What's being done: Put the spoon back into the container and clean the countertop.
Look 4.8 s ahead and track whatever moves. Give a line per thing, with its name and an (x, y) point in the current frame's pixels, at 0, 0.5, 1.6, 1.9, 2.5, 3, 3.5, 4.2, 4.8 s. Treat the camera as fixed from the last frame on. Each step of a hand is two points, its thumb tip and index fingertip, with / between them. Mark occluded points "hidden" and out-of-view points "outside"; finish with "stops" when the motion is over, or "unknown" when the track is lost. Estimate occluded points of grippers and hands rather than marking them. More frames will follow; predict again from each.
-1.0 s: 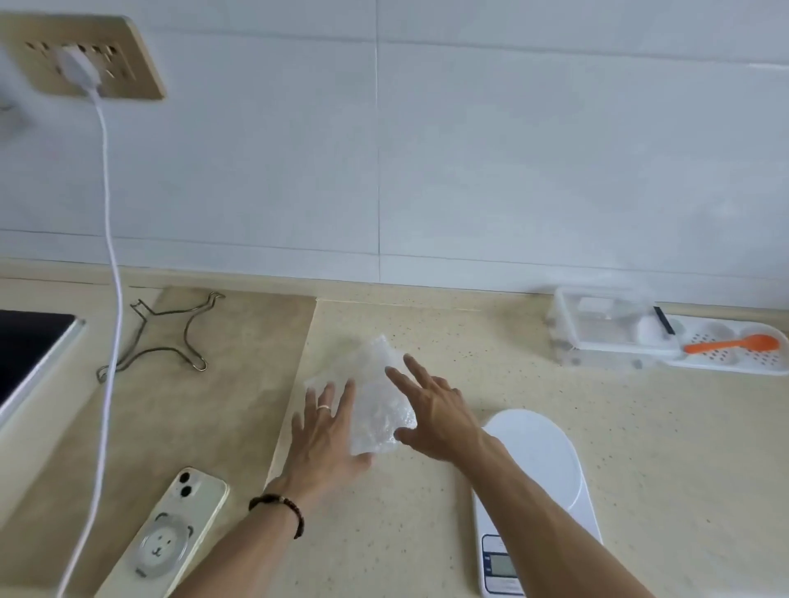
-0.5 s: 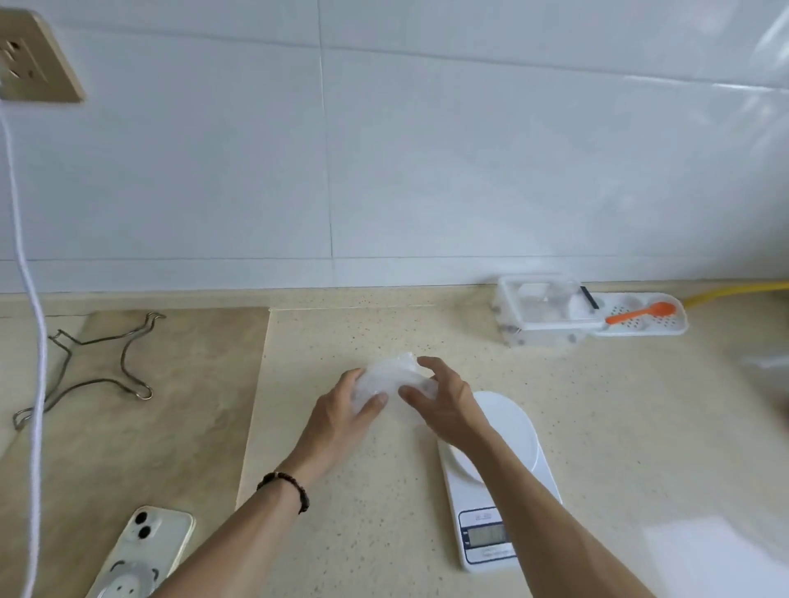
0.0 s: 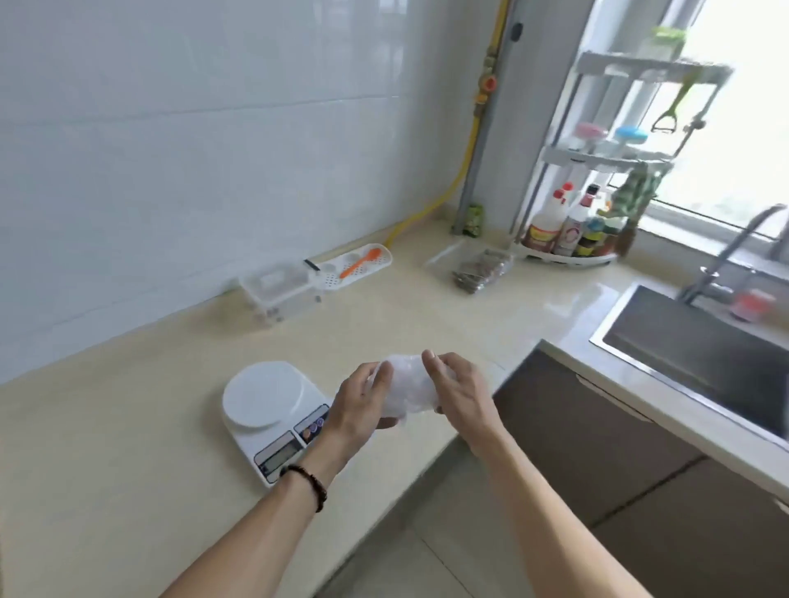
crumpled translucent plastic bag: (407, 385) outside outside outside hidden hidden hidden hidden hidden
left hand: (391, 361)/(397, 374) outside outside outside outside (686, 589)/(632, 471) (342, 443)/(305, 409) (304, 483)/(258, 463) (293, 469)/(250, 445)
right hand: (425, 347)/(425, 376) outside outside outside outside (780, 544)/outside (376, 386)/(378, 340) (327, 457)/(319, 439) (320, 448)/(332, 393)

